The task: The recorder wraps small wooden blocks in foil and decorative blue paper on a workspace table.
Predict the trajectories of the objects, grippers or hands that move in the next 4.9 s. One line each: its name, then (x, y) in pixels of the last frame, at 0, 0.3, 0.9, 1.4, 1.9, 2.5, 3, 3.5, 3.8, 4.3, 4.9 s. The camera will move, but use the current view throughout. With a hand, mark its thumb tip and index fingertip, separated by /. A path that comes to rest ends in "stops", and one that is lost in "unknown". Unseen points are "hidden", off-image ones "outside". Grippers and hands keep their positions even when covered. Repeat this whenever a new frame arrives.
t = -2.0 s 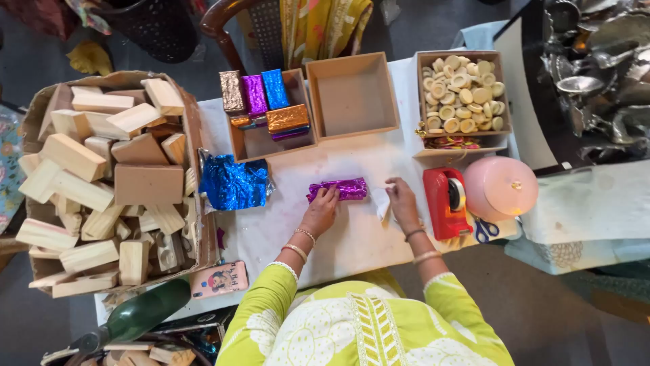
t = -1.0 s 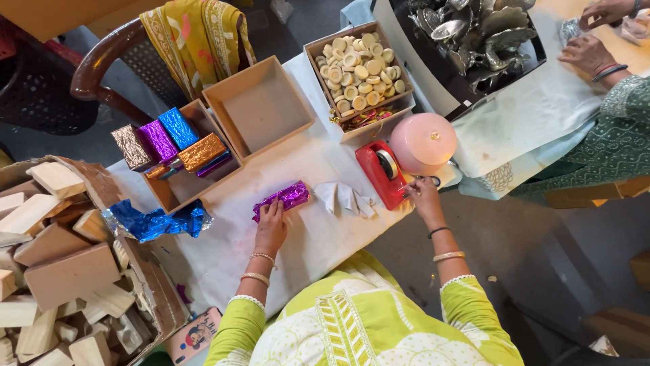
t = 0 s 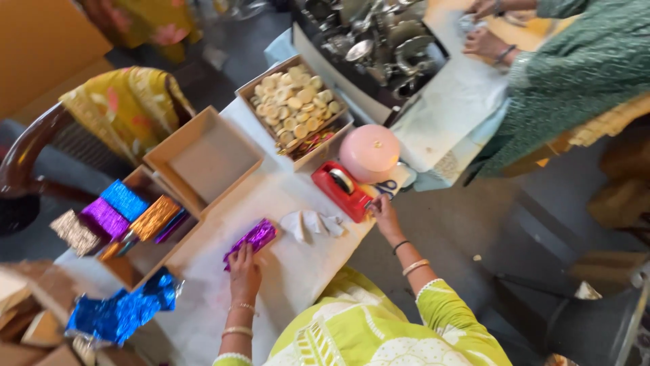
wooden block in magenta foil: (250, 243) (253, 241) (252, 245) (247, 247) (246, 249) (246, 251) (238, 256) (239, 256) (243, 252) (243, 252) (247, 240)
left hand: (254, 265)/(249, 243) (256, 263)/(251, 241) (257, 265)/(251, 246) (254, 263)/(246, 247) (254, 266)/(245, 248) (251, 269)/(245, 251) (250, 269)/(243, 251) (250, 269)/(244, 251) (250, 270)/(244, 251) (250, 266)/(237, 247) (257, 251)/(233, 248)
right hand: (371, 203)/(376, 201) (372, 205)/(378, 204) (373, 209)/(374, 210) (371, 204)/(372, 204) (368, 209)/(369, 206) (277, 241)/(277, 238) (245, 246)/(246, 242) (244, 244)/(243, 239) (249, 238)/(249, 226) (290, 226)/(292, 224) (271, 250)/(270, 239)

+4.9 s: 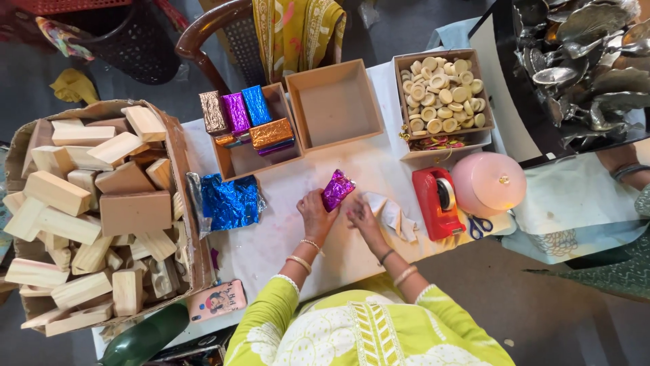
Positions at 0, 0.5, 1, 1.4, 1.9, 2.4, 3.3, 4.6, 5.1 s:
left hand: (339, 204)/(323, 189) (337, 201)/(330, 183) (338, 199)/(333, 193) (336, 195)/(332, 192) (338, 193)/(333, 192) (333, 200)/(328, 197) (335, 208)/(339, 196) (335, 206)/(345, 191) (335, 204)/(347, 191)
right hand: (350, 211)/(352, 200) (342, 203)/(339, 186) (343, 203)/(343, 188) (343, 197)/(348, 189) (343, 197)/(346, 185) (342, 196)/(340, 183) (347, 194)/(345, 191) (354, 204)/(352, 196) (401, 261)/(403, 253)

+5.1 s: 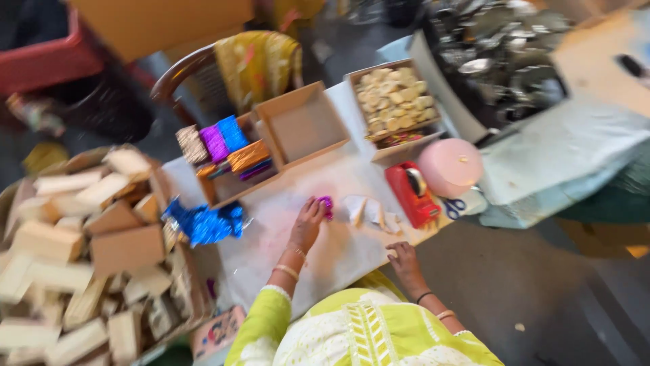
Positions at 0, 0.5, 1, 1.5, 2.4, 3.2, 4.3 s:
right hand: (388, 256)/(388, 247) (440, 222)/(445, 214) (447, 206)/(445, 205) (434, 215)/(439, 213) (431, 221)/(436, 222) (418, 235)/(418, 236) (325, 207)/(329, 202)

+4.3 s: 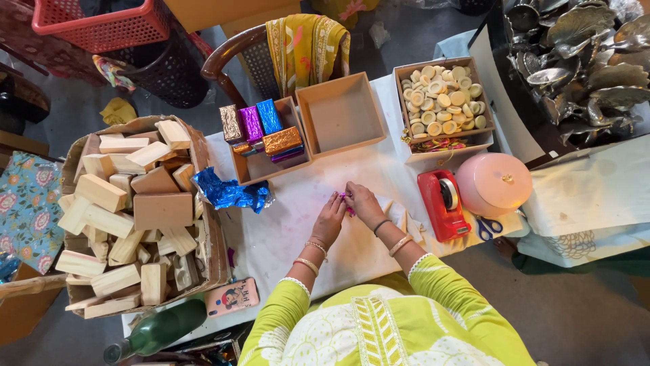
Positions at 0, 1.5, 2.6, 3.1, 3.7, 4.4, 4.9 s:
left hand: (337, 212)/(344, 200) (335, 201)/(326, 187) (344, 208)/(340, 193) (345, 212)/(341, 194) (343, 213)/(339, 194) (343, 214)/(343, 203) (343, 214)/(345, 204)
right hand: (345, 196)/(350, 192) (366, 213)/(370, 203) (351, 196)/(351, 192) (352, 202)/(352, 194) (346, 206)/(345, 200) (356, 217)/(357, 203) (355, 210)/(354, 204)

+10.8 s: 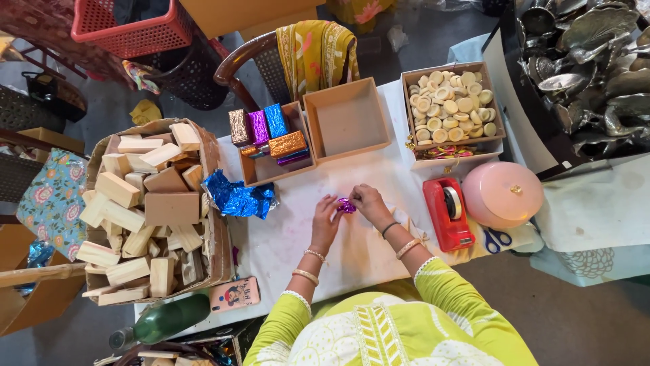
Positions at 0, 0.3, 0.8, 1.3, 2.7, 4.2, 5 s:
left hand: (341, 210)/(338, 201) (349, 211)/(351, 201) (355, 208)/(353, 204) (346, 208)/(346, 204) (339, 214)/(350, 202) (346, 216)/(351, 209) (349, 215)/(352, 209)
right hand: (352, 201)/(352, 198) (356, 197)/(356, 195) (358, 199)/(357, 194) (351, 208)/(350, 201) (353, 198)/(354, 192) (479, 240)/(482, 237) (468, 235)/(471, 236)

